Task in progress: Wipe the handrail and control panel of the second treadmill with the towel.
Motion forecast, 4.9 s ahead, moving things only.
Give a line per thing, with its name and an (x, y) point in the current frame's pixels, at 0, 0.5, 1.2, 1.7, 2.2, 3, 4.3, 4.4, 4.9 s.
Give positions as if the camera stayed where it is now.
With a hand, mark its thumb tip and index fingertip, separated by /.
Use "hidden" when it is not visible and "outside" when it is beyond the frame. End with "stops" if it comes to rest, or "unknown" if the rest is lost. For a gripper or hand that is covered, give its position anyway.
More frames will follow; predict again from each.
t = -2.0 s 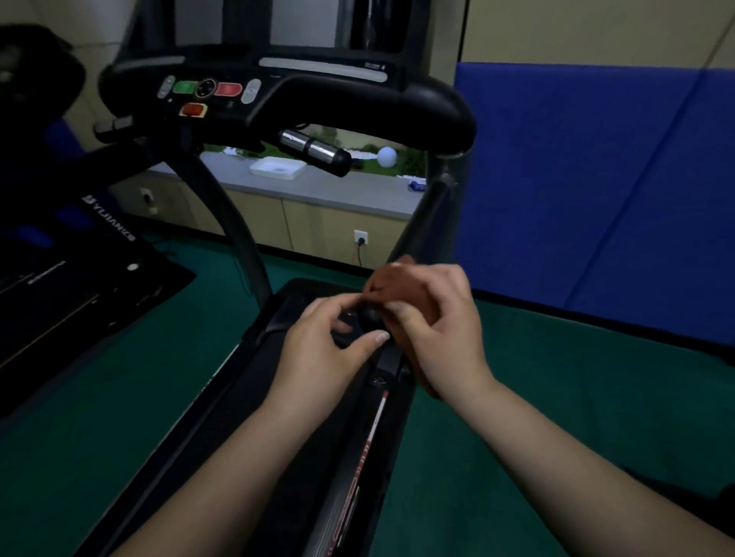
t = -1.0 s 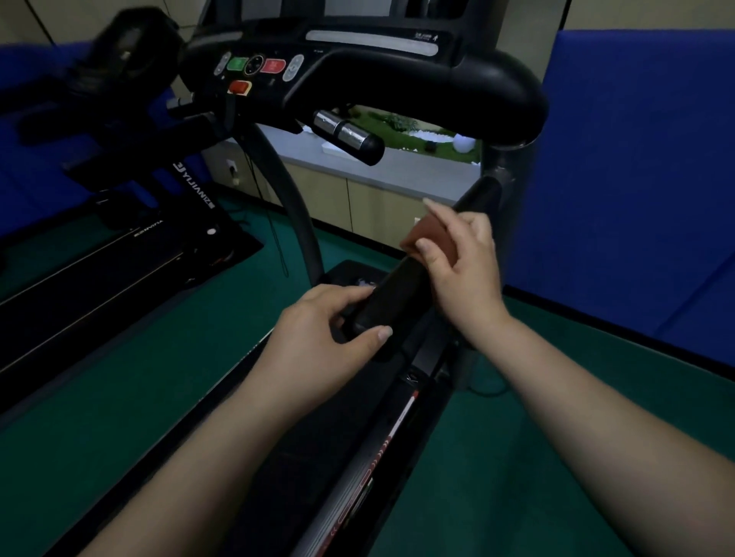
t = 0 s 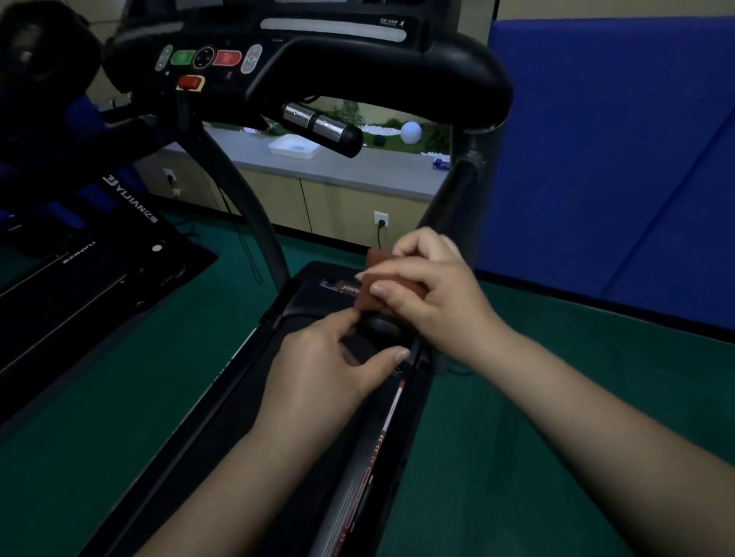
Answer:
reddish-brown towel: (385, 285) (415, 230) (441, 212) (441, 194) (450, 175) (456, 189) (468, 192) (467, 202) (468, 195)
left hand: (408, 349)/(390, 313) (410, 325)/(388, 281) (448, 257)/(427, 215) (448, 251)/(434, 207) (447, 251)/(436, 208) (448, 250)/(436, 209) stops
right hand: (373, 281)/(361, 268) (411, 223)/(404, 217) (431, 212)/(420, 199) (438, 195)/(425, 185) (449, 173)/(443, 166) (449, 185)/(444, 178) (485, 171)/(480, 168) (482, 185)/(479, 179) (487, 175)/(480, 172)

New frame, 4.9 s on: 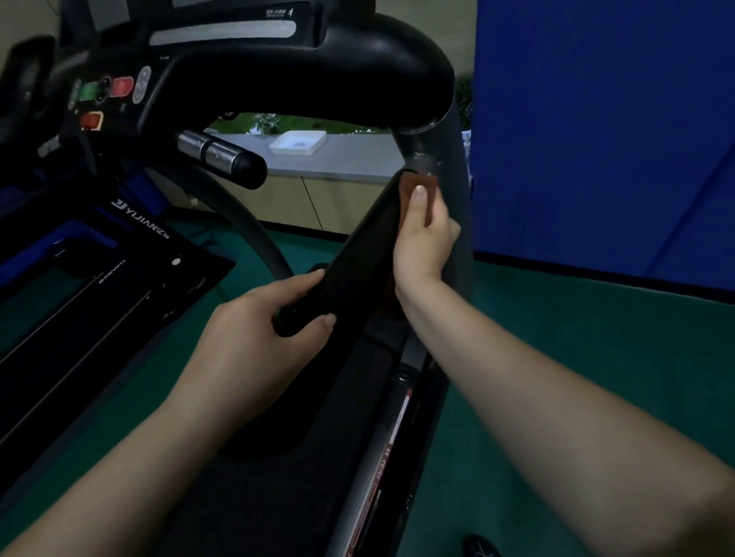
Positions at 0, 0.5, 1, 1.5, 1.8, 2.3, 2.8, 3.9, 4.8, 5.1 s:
reddish-brown towel: (409, 212) (375, 276) (308, 380) (329, 432) (169, 449) (172, 433) (250, 385) (363, 284) (363, 224) (389, 187)
left hand: (334, 314)/(329, 264) (284, 349)/(301, 307) (235, 389)/(268, 346) (224, 400)/(255, 362) (85, 382)/(147, 325) (153, 362)/(158, 325) (248, 350)/(283, 325) (349, 268)/(370, 260) (352, 216)/(369, 206) (374, 188)/(394, 184)
right hand: (424, 188)/(424, 180) (389, 260)/(393, 239) (310, 368)/(331, 326) (333, 361)/(341, 330) (187, 376)/(184, 315) (282, 296)/(260, 274) (331, 254)/(337, 232) (367, 220)/(375, 201) (365, 224)/(371, 198) (364, 226)/(371, 199)

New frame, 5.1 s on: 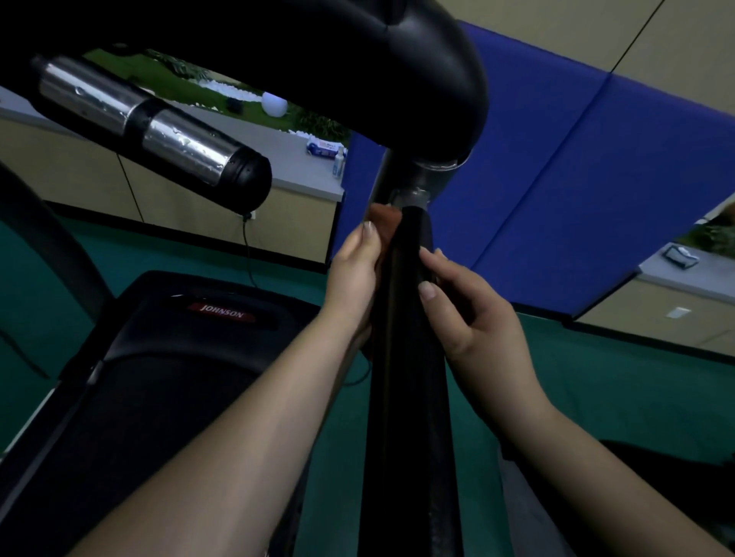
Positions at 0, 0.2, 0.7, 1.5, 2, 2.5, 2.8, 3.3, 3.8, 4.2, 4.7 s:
reddish-brown towel: (385, 224) (388, 253) (404, 247) outside outside (430, 440) (258, 489) outside (90, 112) (133, 149) (69, 113)
left hand: (373, 223)/(384, 219) (375, 250)/(396, 240) (387, 242)/(396, 235) outside outside (455, 426)/(453, 392) (272, 402)/(299, 360) (43, 32)/outside (132, 54)/(166, 74) (209, 105)/(214, 115) (121, 69)/(146, 73)
right hand: (419, 290)/(416, 251) (420, 289)/(416, 250) (448, 296)/(439, 263) (439, 437)/(442, 364) (449, 463)/(446, 387) (476, 401)/(468, 352) (430, 324)/(421, 282) (251, 210)/(255, 155) (240, 210)/(243, 157) (248, 208)/(245, 158) (247, 204)/(241, 152)

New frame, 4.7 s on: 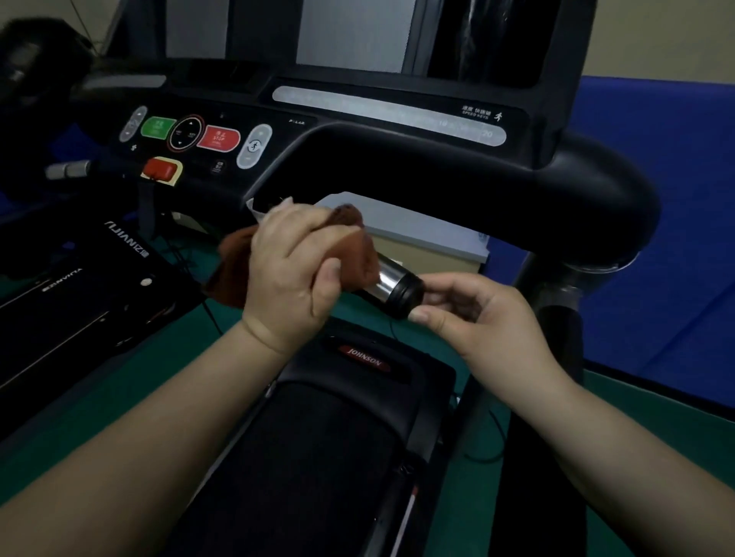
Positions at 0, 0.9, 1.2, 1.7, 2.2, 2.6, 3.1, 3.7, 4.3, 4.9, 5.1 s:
reddish-brown towel: (310, 258) (346, 275) (324, 269) (348, 281) (348, 291) (454, 297) (620, 307) (723, 104) outside outside outside
left hand: (342, 237)/(351, 223) (398, 261)/(403, 253) (384, 248)/(384, 247) (403, 261)/(404, 259) (404, 272)/(406, 263) (437, 231)/(456, 218) (550, 178)/(594, 152) (521, 112)/(532, 75) (470, 21)/outside (452, 22)/outside (440, 34)/outside
right hand: (404, 315)/(405, 279) (406, 311)/(404, 282) (408, 313)/(408, 279) (411, 309)/(406, 282) (422, 311)/(412, 277) (508, 288)/(478, 243) (696, 166)/(637, 146) outside outside outside outside

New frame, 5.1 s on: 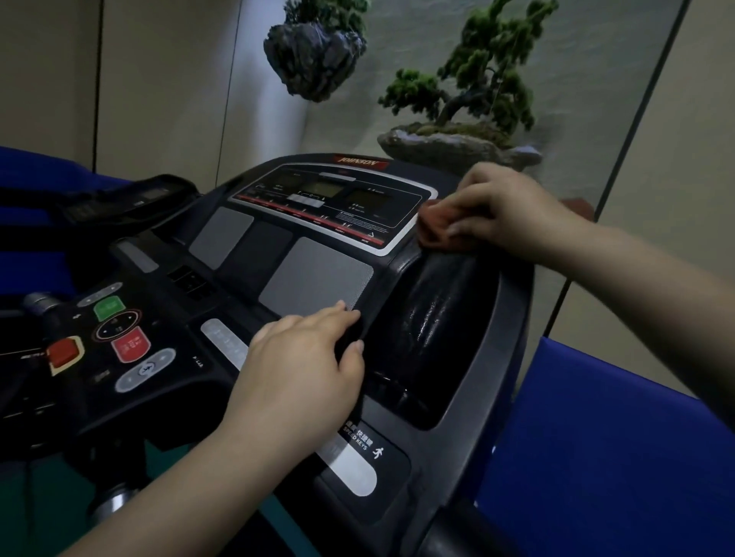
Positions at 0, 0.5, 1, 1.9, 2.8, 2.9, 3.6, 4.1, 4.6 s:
reddish-brown towel: (446, 226) (455, 223) (457, 302) (422, 427) (388, 506) (401, 494) (402, 488) (419, 411) (449, 256)
left hand: (359, 334)/(361, 297) (367, 346)/(365, 305) (365, 353)/(367, 312) (357, 367)/(371, 334) (357, 365)/(370, 342) stops
right hand: (445, 232)/(436, 206) (454, 234)/(447, 205) (453, 319)/(448, 288) (434, 449)/(403, 406) (412, 541)/(368, 510) (426, 521)/(382, 492) (423, 518)/(382, 488) (433, 433)/(402, 398) (463, 275)/(443, 249)

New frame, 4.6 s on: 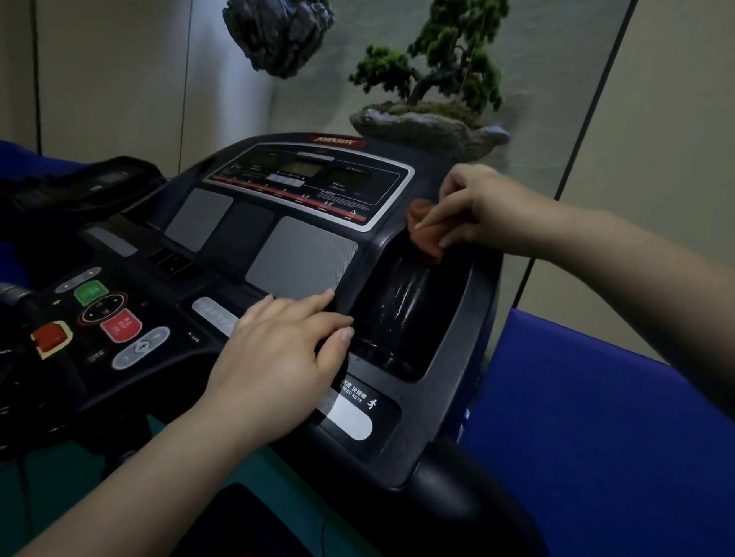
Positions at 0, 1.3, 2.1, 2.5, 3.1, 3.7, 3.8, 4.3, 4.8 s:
reddish-brown towel: (427, 230) (406, 273) (401, 339) (406, 355) (403, 354) (387, 344) (379, 341) (376, 336) (372, 344)
left hand: (348, 327)/(360, 312) (347, 328)/(356, 315) (344, 331)/(350, 325) (343, 334)/(348, 326) (338, 338)/(348, 322) (338, 339)/(347, 322) (338, 338)/(346, 323) (339, 338)/(345, 326) (316, 347)/(322, 294)
right hand: (440, 247)/(421, 224) (414, 292)/(392, 273) (400, 356)/(375, 344) (416, 362)/(396, 355) (412, 364)/(392, 357) (390, 355)/(373, 351) (375, 351)/(357, 344) (377, 347)/(357, 342) (355, 348)/(351, 334)

